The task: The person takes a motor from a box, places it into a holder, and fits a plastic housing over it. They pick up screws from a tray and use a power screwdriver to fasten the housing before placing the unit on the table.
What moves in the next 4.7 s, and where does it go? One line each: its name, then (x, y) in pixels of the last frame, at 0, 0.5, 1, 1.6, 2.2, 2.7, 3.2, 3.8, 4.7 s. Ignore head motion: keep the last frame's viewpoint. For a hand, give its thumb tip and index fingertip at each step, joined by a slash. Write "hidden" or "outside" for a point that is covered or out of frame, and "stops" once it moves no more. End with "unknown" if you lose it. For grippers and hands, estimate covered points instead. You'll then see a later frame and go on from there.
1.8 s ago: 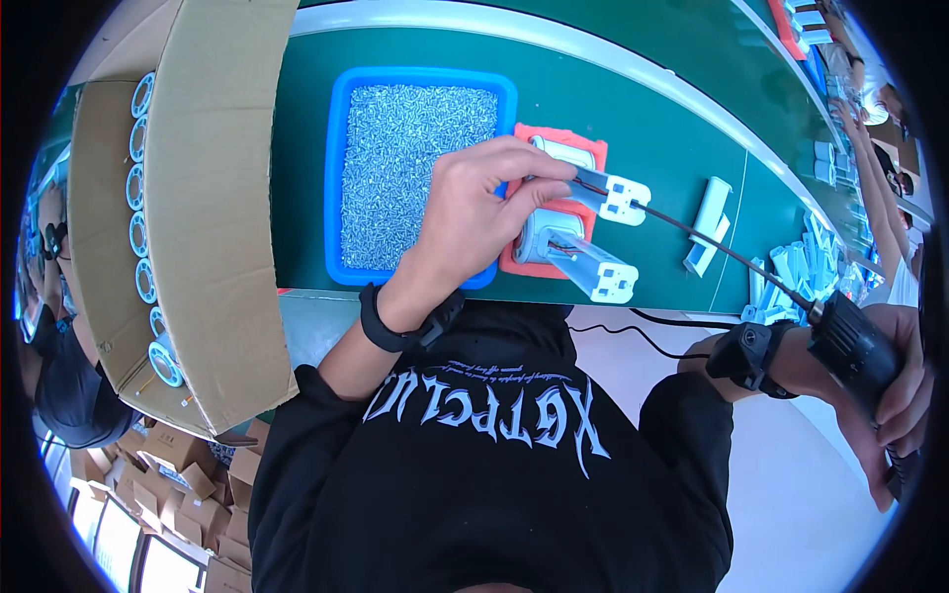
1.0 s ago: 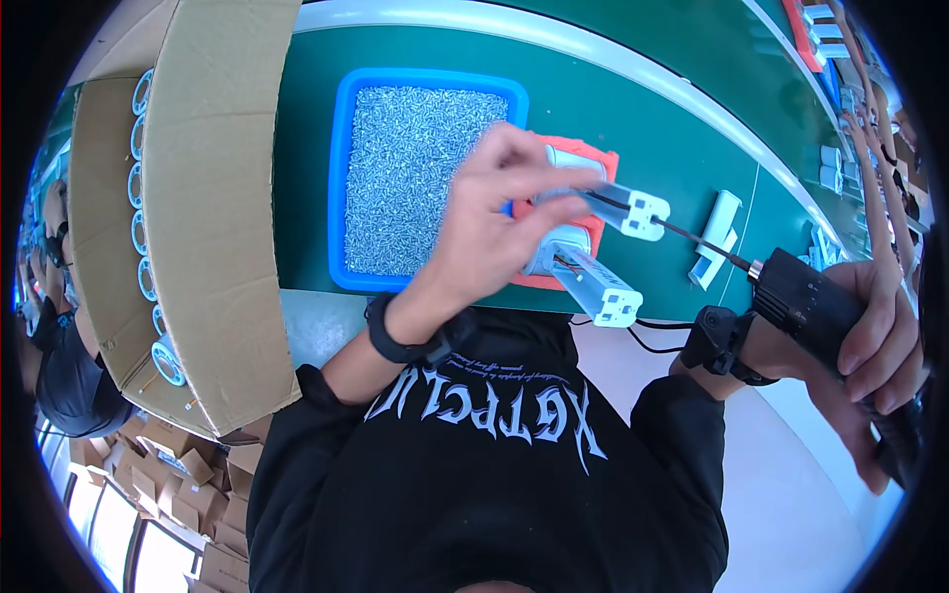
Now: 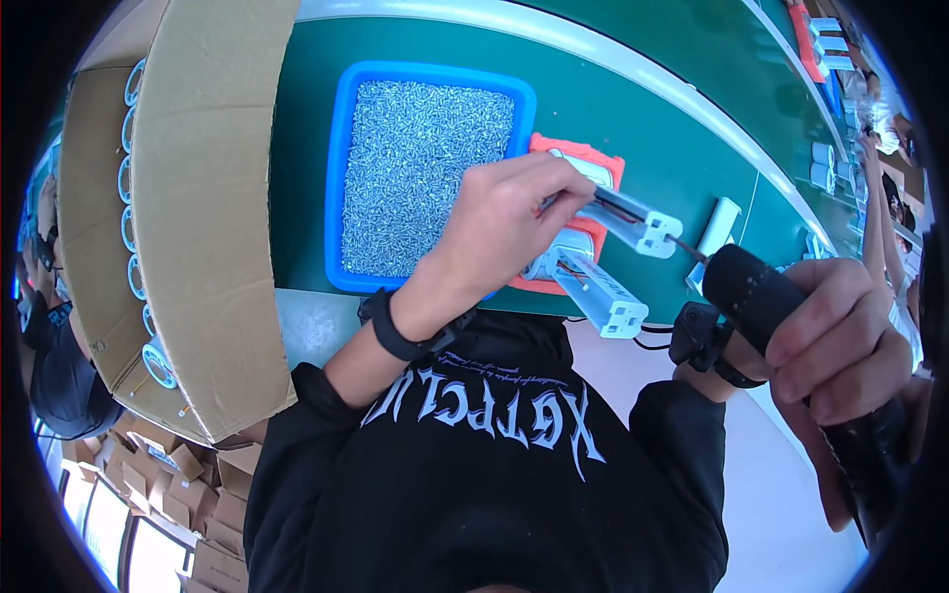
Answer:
black power screwdriver: (808, 356) (820, 360) (844, 360) (842, 347) (814, 355) (816, 350) (834, 373) (826, 424) (821, 414)
left hand: (570, 199)/(574, 189) (576, 198)/(579, 178) (578, 216)/(584, 198) (552, 205)/(565, 189) (507, 207)/(506, 203) (569, 194)/(574, 186) (575, 201)/(581, 191) (574, 214)/(577, 211) (582, 235)/(593, 224)
right hand: (793, 508)/(829, 412) (838, 506)/(884, 453) unknown

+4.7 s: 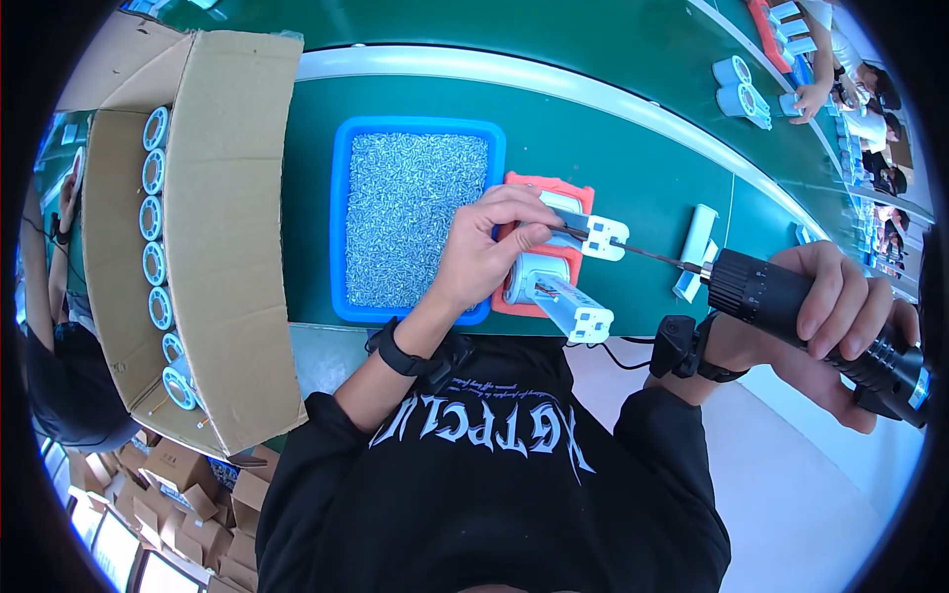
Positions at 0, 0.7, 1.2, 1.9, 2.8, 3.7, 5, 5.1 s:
black power screwdriver: (813, 319) (780, 299) (768, 305) (883, 334) (595, 215) (588, 220) (610, 210) (610, 210)
light blue motor unit with housing: (578, 227) (578, 227) (578, 227) (551, 216) outside outside hidden hidden
light blue motor unit with housing: (558, 298) (558, 298) (558, 298) (558, 298) outside outside hidden hidden
left hand: (547, 235)/(555, 224) (547, 246)/(559, 198) (544, 241)/(556, 204) (542, 246)/(542, 197) outside outside (493, 330)/(501, 276) (488, 343)/(495, 289)
right hand: (858, 447)/(902, 343) (841, 451)/(893, 296) (801, 423)/(865, 315) unknown

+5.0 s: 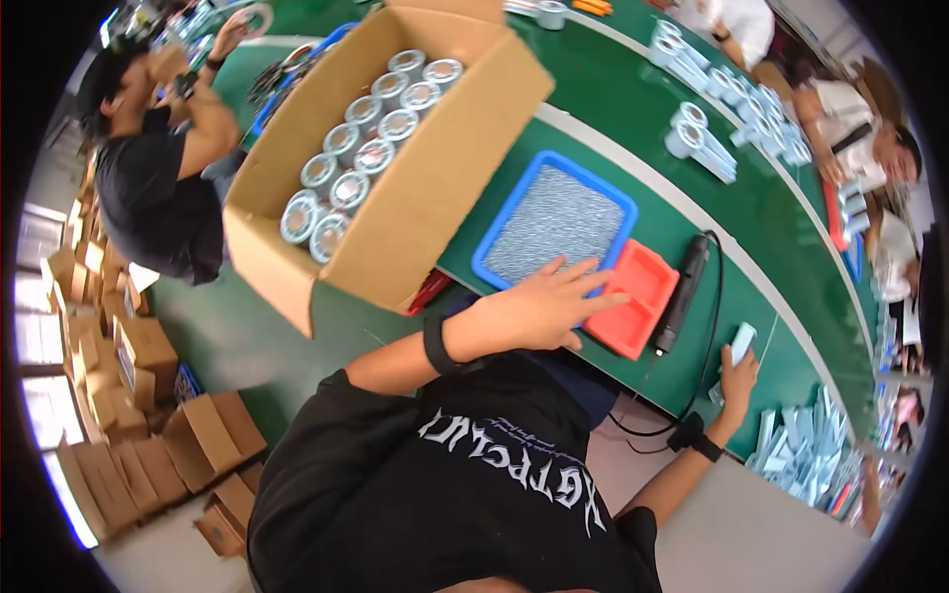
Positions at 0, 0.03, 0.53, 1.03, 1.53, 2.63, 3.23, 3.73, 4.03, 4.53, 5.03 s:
light blue cylindrical motor with wires: (301, 219) (301, 219) (294, 219) (272, 174) (629, 346) (622, 325) (619, 323) (629, 315) stops
light blue cylindrical motor with wires: (331, 237) (331, 237) (323, 243) (324, 180) (656, 277) (643, 278) stops
long light blue plastic housing: (740, 344) (740, 344) (740, 344) (740, 344) (740, 344) (740, 344) (740, 344) (729, 349) (731, 332) (693, 356) (677, 345)
left hand: (571, 336)/(597, 294) (566, 338)/(593, 294) (295, 215)/(305, 184) (268, 198)/(292, 139) (593, 356)/(633, 370) (597, 357)/(619, 320) (590, 348)/(615, 317) (614, 330)/(625, 322) (627, 331)/(635, 328) (632, 329)/(637, 325) (618, 333)/(633, 325)
right hand: (726, 343)/(750, 338) (726, 344)/(750, 337) (350, 240)/(338, 201) (345, 206)/(309, 144) (651, 298)/(654, 254) (628, 307)/(643, 265) (630, 311)/(641, 267) (721, 362)/(737, 359) (722, 346)/(740, 342) (669, 373)/(711, 345) (650, 367)/(695, 338)

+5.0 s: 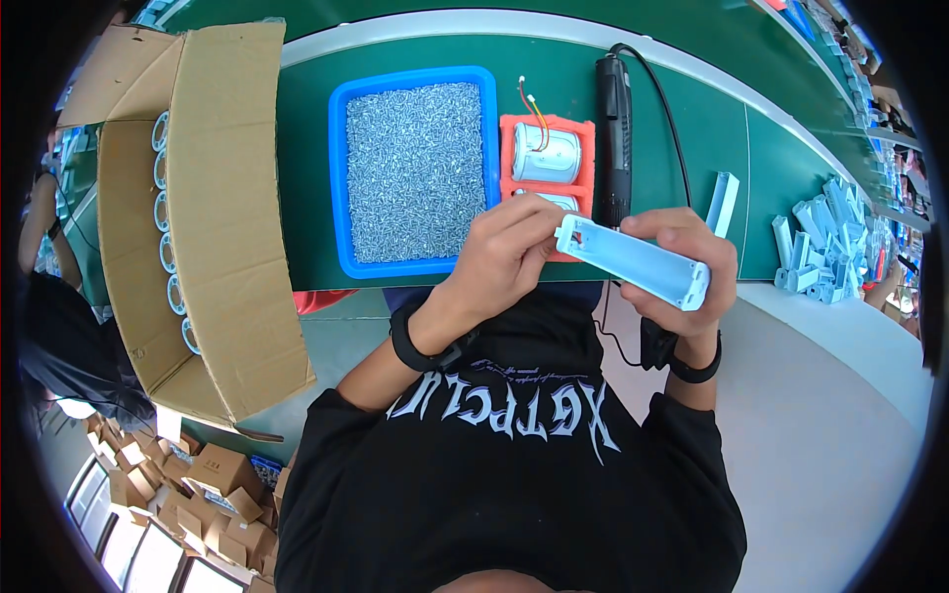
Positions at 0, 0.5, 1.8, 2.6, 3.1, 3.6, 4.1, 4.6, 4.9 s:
light blue cylindrical motor with wires: (553, 212) (553, 212) (537, 224) (543, 217) stops
long light blue plastic housing: (632, 261) (612, 265) (555, 230) (575, 234) stops
long light blue plastic housing: (721, 205) (721, 205) (721, 205) (721, 203) (740, 166) (636, 120) (597, 148) (567, 160) (540, 138)
left hand: (552, 235)/(567, 219) (550, 234)/(561, 218) (541, 250)/(538, 199) (518, 222)/(513, 182) (561, 149)/(566, 137) (549, 153)/(555, 142) (548, 178)/(547, 131) (546, 189)/(543, 128) (544, 189)/(534, 128)
right hand: (608, 290)/(656, 232) (581, 288)/(631, 250) (565, 249)/(555, 209) (729, 201)/(745, 182) (725, 179)/(733, 156) (615, 164)/(614, 114) (575, 186)/(577, 140) (568, 179)/(563, 144) (563, 170)/(557, 131)

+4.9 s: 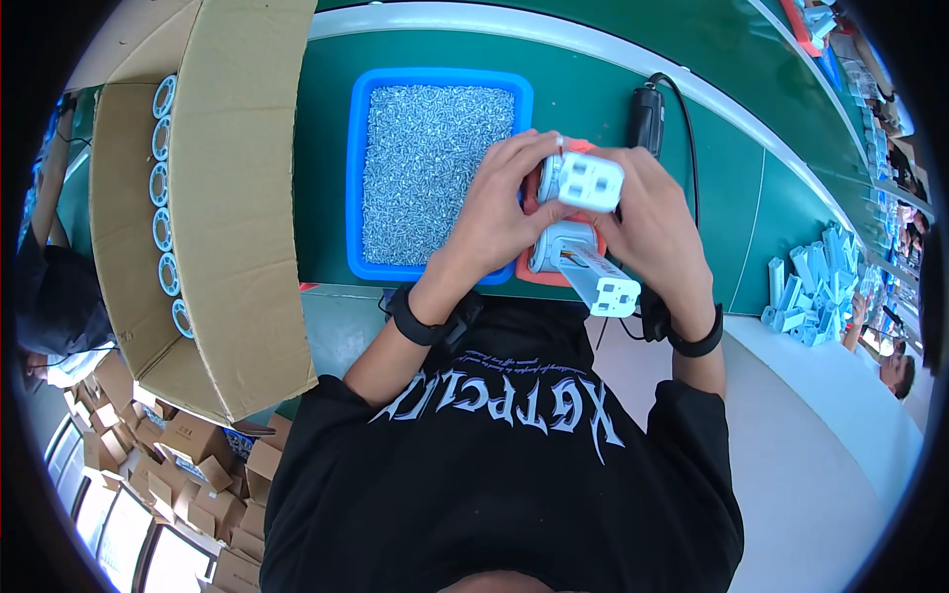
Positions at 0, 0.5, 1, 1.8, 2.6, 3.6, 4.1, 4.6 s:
black power screwdriver: (645, 141) (645, 141) (681, 181) (868, 417) (824, 384) (786, 417) (764, 421) (738, 414)
long light blue plastic housing: (584, 181) (613, 190) (622, 184) stops
left hand: (563, 211)/(564, 150) (573, 209)/(576, 146) (469, 225)/(466, 215) (488, 216)/(489, 210) (566, 259)/(578, 249) (555, 260)/(578, 256) (539, 251)/(549, 244) (563, 259)/(570, 246)
right hand: (589, 200)/(591, 163) (587, 201)/(596, 163) (666, 193)/(675, 162) unknown

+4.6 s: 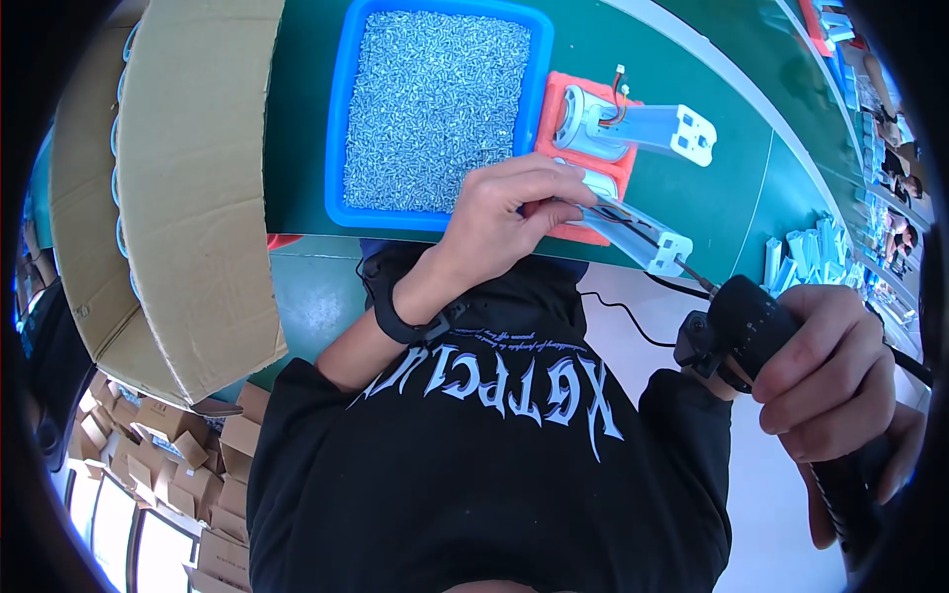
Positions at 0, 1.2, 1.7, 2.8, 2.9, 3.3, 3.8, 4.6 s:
black power screwdriver: (801, 393) (849, 357) (831, 379) (802, 387) (805, 377) (829, 361) (841, 355) (823, 373)
left hand: (574, 210)/(585, 195) (574, 227)/(584, 220) (564, 204)/(568, 185) (565, 191)/(570, 185) (566, 196)/(566, 186) (568, 192)/(571, 180) (569, 217)/(581, 211) (555, 205)/(571, 191)
right hand: (799, 453)/(843, 486) (871, 465)/(910, 406) (837, 507)/(880, 470) (802, 510)/(879, 487) (811, 499)/(886, 468) (841, 498)/(892, 433) (867, 465)/(907, 403) (841, 498)/(880, 454)

